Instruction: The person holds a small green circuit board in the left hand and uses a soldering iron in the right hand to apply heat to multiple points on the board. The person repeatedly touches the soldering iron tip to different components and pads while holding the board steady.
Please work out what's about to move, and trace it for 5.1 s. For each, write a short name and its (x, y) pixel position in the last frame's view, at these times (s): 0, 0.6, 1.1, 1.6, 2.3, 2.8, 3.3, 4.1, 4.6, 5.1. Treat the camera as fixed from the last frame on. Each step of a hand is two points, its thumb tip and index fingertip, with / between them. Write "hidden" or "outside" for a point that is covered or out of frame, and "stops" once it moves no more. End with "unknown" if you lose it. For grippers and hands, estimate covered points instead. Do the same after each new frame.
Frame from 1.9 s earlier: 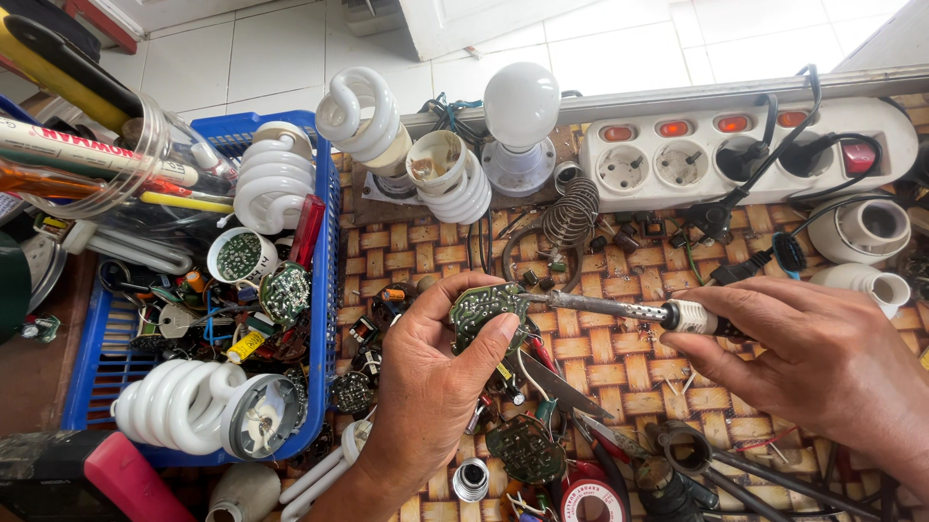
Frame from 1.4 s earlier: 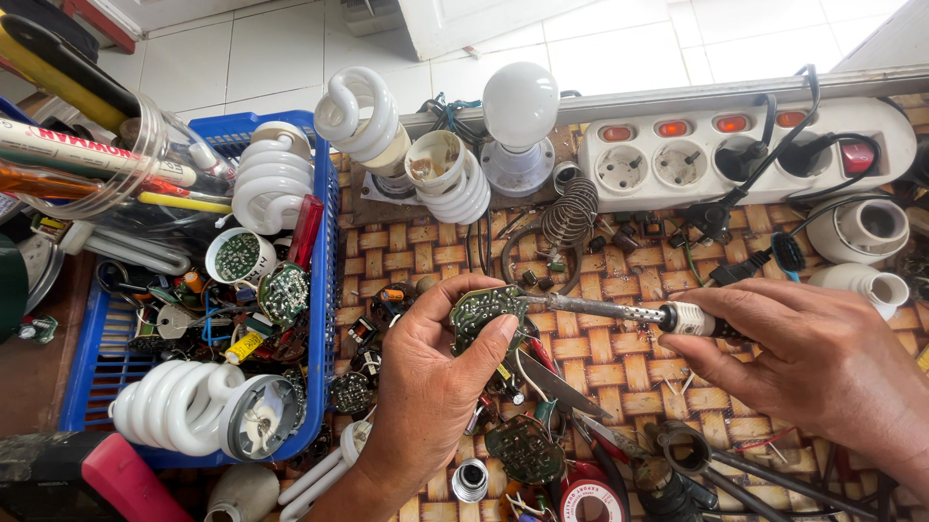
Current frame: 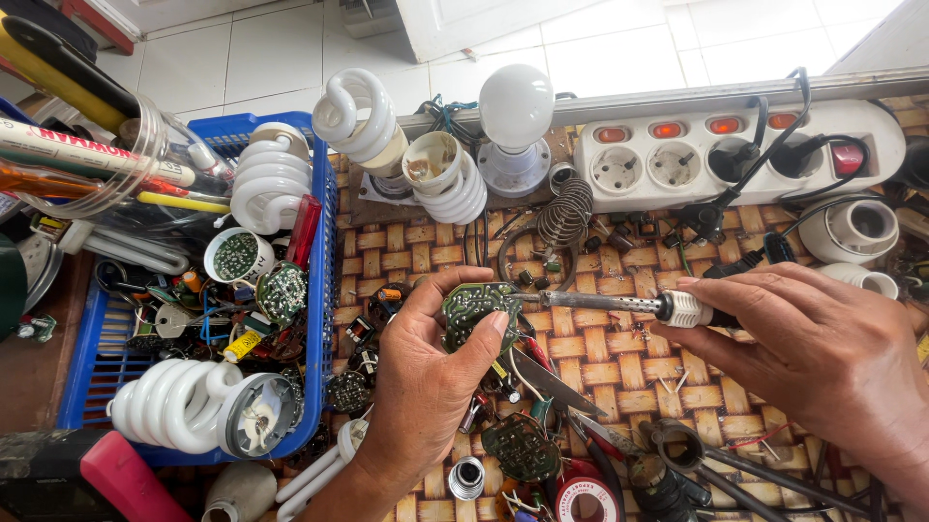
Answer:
soldering iron with white collar: (666, 306) (667, 307) (667, 307) (668, 307) (677, 303) (671, 306) (679, 305) (713, 315) (708, 314) (702, 309)
left hand: (504, 318)/(491, 280) (504, 317)/(494, 281) (504, 315)/(493, 282) (504, 317)/(493, 284) (505, 316)/(494, 282) (502, 314)/(491, 283) (507, 321)/(495, 286) (511, 332)/(504, 298) (508, 327)/(497, 285) (507, 324)/(492, 286)
right hand: (664, 330)/(693, 291) (665, 334)/(699, 296) (665, 331)/(694, 290) (660, 335)/(695, 291) (672, 326)/(707, 288) (668, 330)/(699, 291) (674, 326)/(700, 287) (696, 339)/(727, 287) (691, 333)/(726, 286) (689, 330)/(718, 287)

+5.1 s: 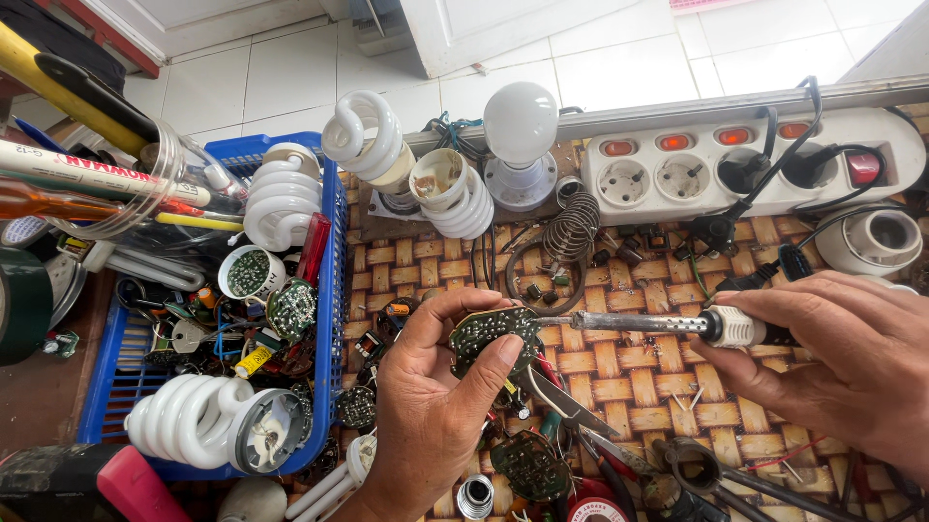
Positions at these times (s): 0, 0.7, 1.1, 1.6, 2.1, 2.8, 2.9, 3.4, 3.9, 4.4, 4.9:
soldering iron with white collar: (714, 325) (703, 327) (701, 325) (699, 328) stops
left hand: (513, 342)/(498, 302) (512, 339)/(502, 306) (515, 341)/(500, 305) (513, 340)/(501, 309) (518, 342)/(501, 305) (500, 330)/(497, 300) stops

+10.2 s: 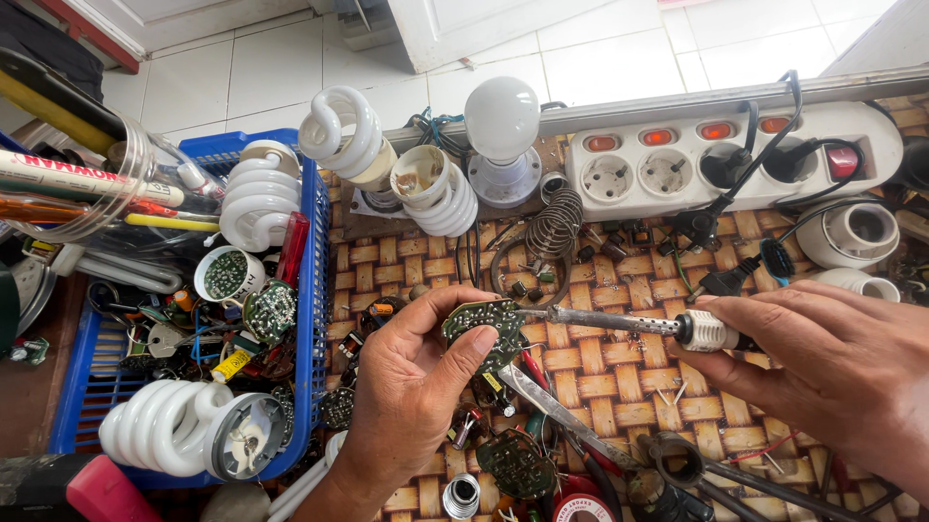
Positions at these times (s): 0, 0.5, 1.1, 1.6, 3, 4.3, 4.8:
left hand: (490, 332)/(491, 304) (491, 333)/(491, 307) (490, 336)/(493, 306) (490, 334)/(494, 305) (489, 334)/(496, 306) (489, 330)/(476, 285) (474, 315)/(478, 281)
right hand: (692, 366)/(710, 308) (712, 376)/(699, 332) (704, 373)/(710, 312) (707, 368)/(716, 308) (708, 362)/(717, 304) (696, 351)/(715, 302) (699, 359)/(713, 305)

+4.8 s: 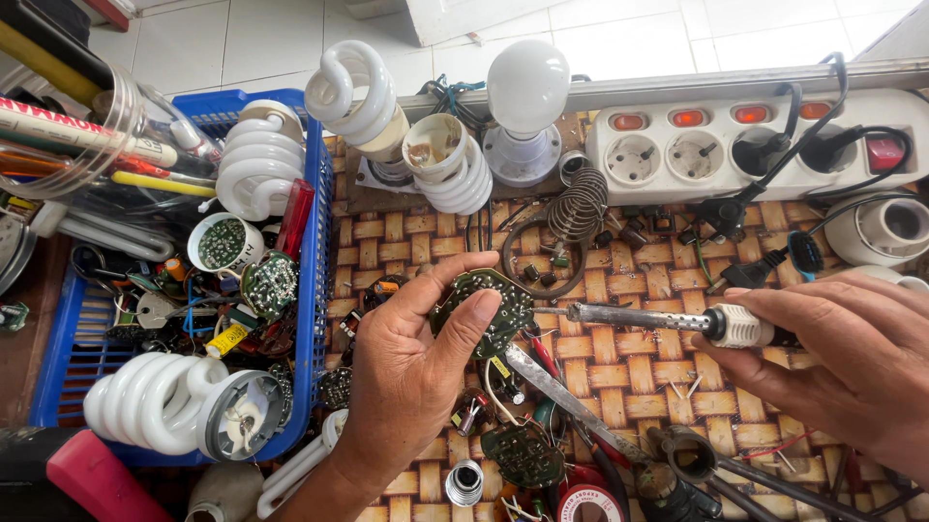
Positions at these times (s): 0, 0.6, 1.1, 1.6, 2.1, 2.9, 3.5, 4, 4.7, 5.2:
soldering iron with white collar: (717, 323) (714, 325) (712, 325) (711, 326) (708, 324) (701, 326) (695, 327) (701, 324) (707, 326) (728, 320)
left hand: (489, 297)/(493, 262) (495, 302)/(496, 265) (499, 312)/(499, 266) (492, 305)/(507, 283) (486, 301)/(505, 280) (484, 299)/(502, 282) (484, 297)/(502, 283) (489, 304)/(505, 281) (486, 296)/(512, 296) (491, 300)/(512, 295)
right hand: (717, 352)/(737, 298) (711, 353)/(737, 305) (704, 352)/(735, 301) (712, 360)/(732, 300) (703, 351)/(730, 293) (698, 352)/(723, 299) (691, 348)/(718, 306) (695, 345)/(721, 298) (712, 352)/(733, 292) (718, 347)/(751, 287)

